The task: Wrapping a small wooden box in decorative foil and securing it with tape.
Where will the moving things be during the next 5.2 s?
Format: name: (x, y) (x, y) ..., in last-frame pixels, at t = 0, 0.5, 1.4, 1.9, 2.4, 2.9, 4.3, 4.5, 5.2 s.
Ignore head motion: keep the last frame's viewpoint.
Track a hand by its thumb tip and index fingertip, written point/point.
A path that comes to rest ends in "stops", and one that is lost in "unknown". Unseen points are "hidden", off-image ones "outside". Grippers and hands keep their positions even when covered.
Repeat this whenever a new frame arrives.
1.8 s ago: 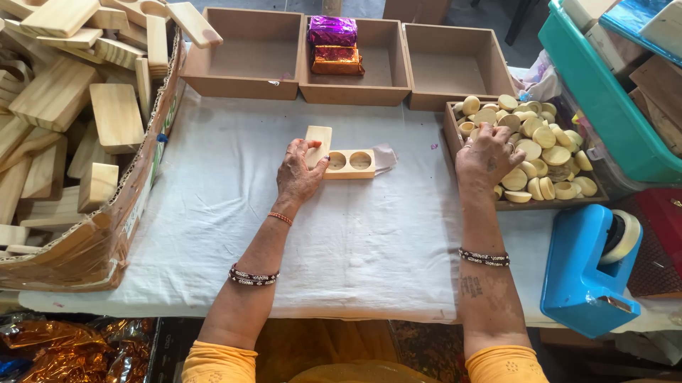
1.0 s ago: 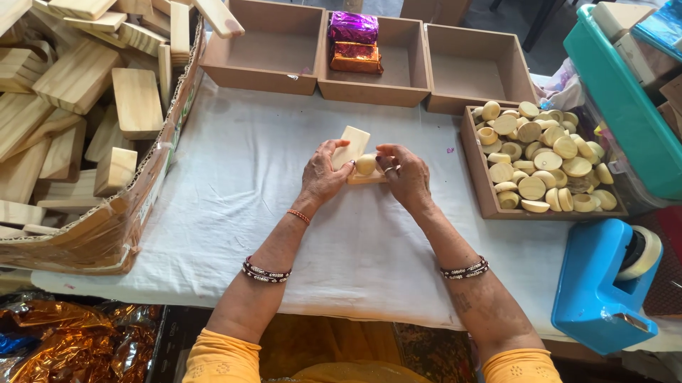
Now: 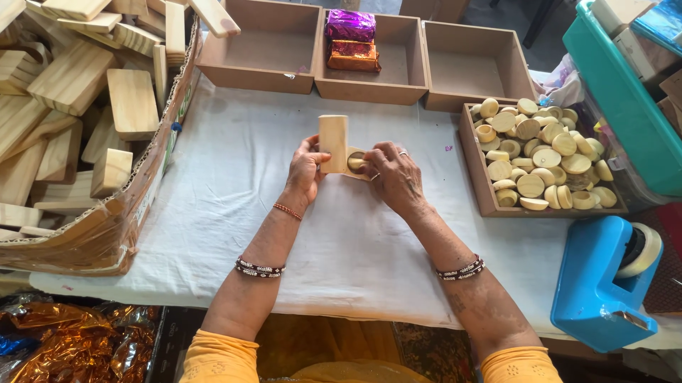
small wooden box with swivel lid: (350, 159) (356, 164) (366, 166) (366, 166) (365, 165) (367, 167) (366, 166) (375, 171) (379, 182)
left hand: (325, 155)/(323, 135) (334, 159)/(342, 146) (342, 158)/(341, 148) (343, 159)/(342, 146) (342, 158)/(342, 148) (344, 159)/(343, 148) (343, 158)/(331, 124) (366, 177)/(362, 139) (372, 201)/(370, 150)
right hand: (365, 168)/(366, 157) (373, 162)/(371, 152) (467, 138)/(477, 131) (481, 139)/(483, 136) (476, 137)/(485, 130) (471, 140)/(485, 127) (397, 152)/(397, 151) (392, 148)/(394, 128) (377, 159)/(384, 156)

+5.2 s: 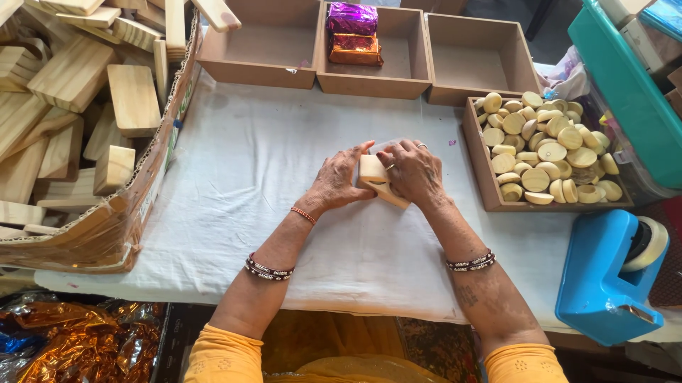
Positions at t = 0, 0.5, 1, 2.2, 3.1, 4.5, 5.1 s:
small wooden box with swivel lid: (382, 177) (365, 157) (370, 159) (371, 160) (363, 135) stops
grey piece of sandpaper: (384, 147) (392, 144) (403, 142) (418, 120) stops
orange foil sheet: hidden hidden hidden outside outside (101, 324) (88, 349)
left hand: (374, 196)/(372, 144) (359, 176)/(347, 143) (360, 180)/(354, 139) (361, 178)/(333, 129) (334, 244)/(330, 213) (129, 315)/(120, 316) (74, 332)/(67, 340)
right hand: (380, 153)/(386, 150) (405, 142)/(403, 135) (427, 142)/(426, 140) (376, 173)/(388, 132) (435, 126)/(445, 115) (423, 131)/(425, 134) (392, 148)/(388, 141)

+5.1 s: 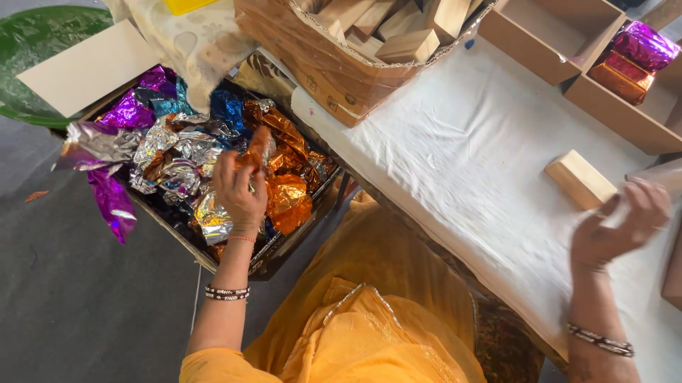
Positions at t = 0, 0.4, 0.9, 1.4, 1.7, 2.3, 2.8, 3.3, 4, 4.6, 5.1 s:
purple and silver foil sheet: (111, 202) (111, 202) (111, 202) (111, 202) (114, 225) (183, 116) (245, 139) (216, 143) (247, 155) (326, 174) (477, 147)
orange foil sheet: (277, 183) (278, 177) (275, 165) (263, 177) (267, 173) stops
crumpled silver and orange foil sheet: (170, 151) (170, 151) (170, 151) (170, 151) (170, 151) (170, 151) (170, 151) (170, 151) (191, 161) (220, 170) (195, 170)
left hand: (257, 167)/(249, 168) (268, 186)/(266, 184) (271, 184)/(242, 164) (177, 183)/(128, 180) (141, 168)/(99, 160) (219, 154)/(218, 142) (277, 182)/(278, 175) (281, 182)/(275, 180) (248, 171)/(202, 145) (223, 162)/(166, 157) (120, 140)/(96, 135)
right hand: (621, 196)/(623, 188) (344, 204)/(334, 190) (301, 197)/(290, 172) (308, 203)/(299, 183) (309, 209)/(298, 193) (323, 197)/(314, 183) (291, 188)/(280, 170) (292, 193)/(279, 161) (303, 194)/(299, 189) (377, 184)/(374, 181) (524, 156)/(512, 155)

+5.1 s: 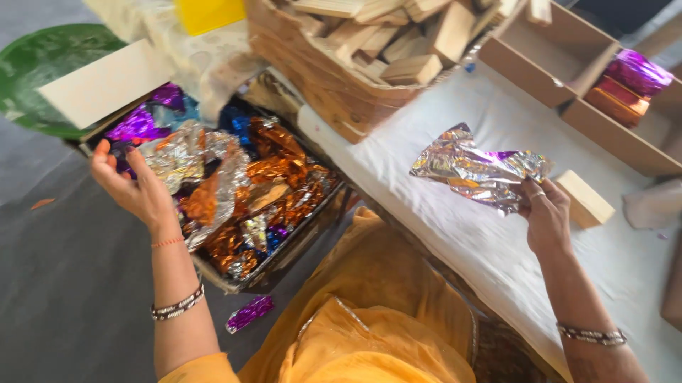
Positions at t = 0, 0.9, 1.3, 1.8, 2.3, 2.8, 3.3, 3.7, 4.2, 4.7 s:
purple and silver foil sheet: (480, 170) (558, 201) (597, 176) (581, 179) (584, 178) (583, 182) (584, 177) (564, 190) (548, 198) (555, 188)
left hand: (131, 151)/(109, 145) (538, 194)/(535, 183) (557, 181)/(555, 176) (543, 165)/(540, 161) (539, 156)/(532, 155) (541, 166)/(533, 162) (522, 148)/(516, 152) (538, 173)/(540, 170) (527, 165)/(530, 166) (520, 146)/(514, 132)
right hand: (527, 181)/(515, 179) (590, 216)/(581, 215) (582, 207)/(579, 205) (584, 210)/(574, 209) (607, 217)/(594, 213) (558, 210)/(555, 205) (581, 213)/(582, 205) (586, 208)/(573, 206) (560, 214)/(566, 210) (558, 212)/(564, 210)

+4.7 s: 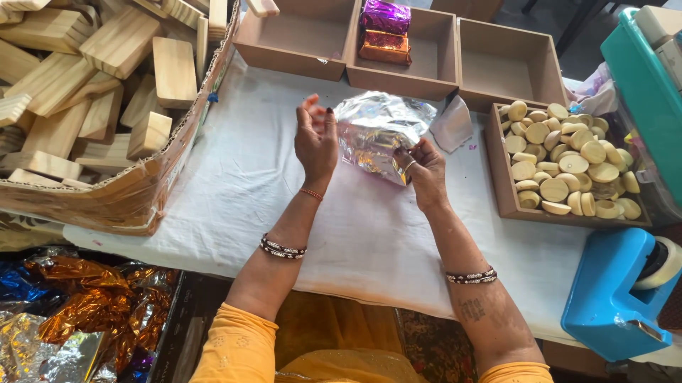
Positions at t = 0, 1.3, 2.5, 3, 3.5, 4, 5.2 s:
small wooden box with swivel lid: (406, 165) (406, 165) (406, 165) (406, 165) hidden hidden (389, 156)
purple and silver foil sheet: (382, 134) (381, 136) (397, 124) (388, 121) (395, 129) (405, 128) (325, 114)
left hand: (334, 112)/(324, 101) (362, 127)/(364, 124) (379, 148)/(377, 137) (364, 127)/(368, 129) (372, 135)/(363, 132) (368, 131)/(353, 111) (304, 117)/(287, 104)
right hand: (399, 151)/(403, 146) (423, 139)/(414, 138) (434, 135)/(431, 138) (460, 135)/(432, 128) (413, 145)/(412, 156) (429, 138)/(421, 144) (384, 170)/(400, 135)

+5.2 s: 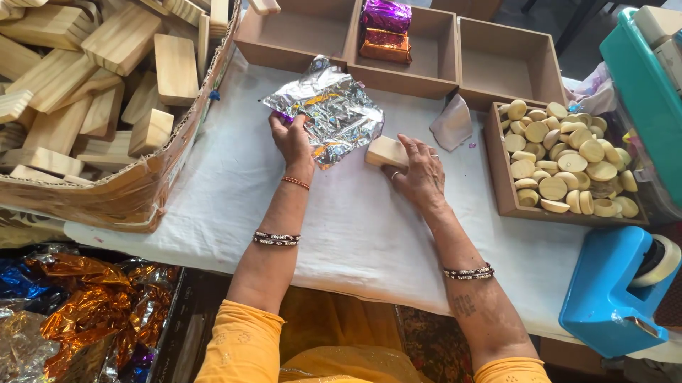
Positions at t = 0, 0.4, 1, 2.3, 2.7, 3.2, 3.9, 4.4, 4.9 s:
small wooden box with swivel lid: (389, 154) (445, 120) (405, 134) (423, 124) (398, 145) (391, 147) (391, 148) stops
purple and silver foil sheet: (325, 112) (368, 134) (424, 143) (389, 150) (386, 158) (388, 159) (392, 160) (372, 154) (378, 142)
left hand: (304, 114)/(287, 102) (359, 148)/(351, 129) (376, 127)/(354, 92) (357, 144)/(350, 116) (355, 150)/(356, 118) (378, 184)/(379, 181) (373, 142)/(372, 130) (344, 143)/(334, 113) (381, 180)/(380, 169)
right hand: (384, 168)/(400, 133) (429, 134)/(463, 117) (404, 145)/(431, 123) (430, 133)/(442, 118) (408, 160)/(415, 136) (408, 169)/(405, 144) (402, 171)/(400, 150) (405, 171)/(400, 150) (396, 170)/(397, 150)

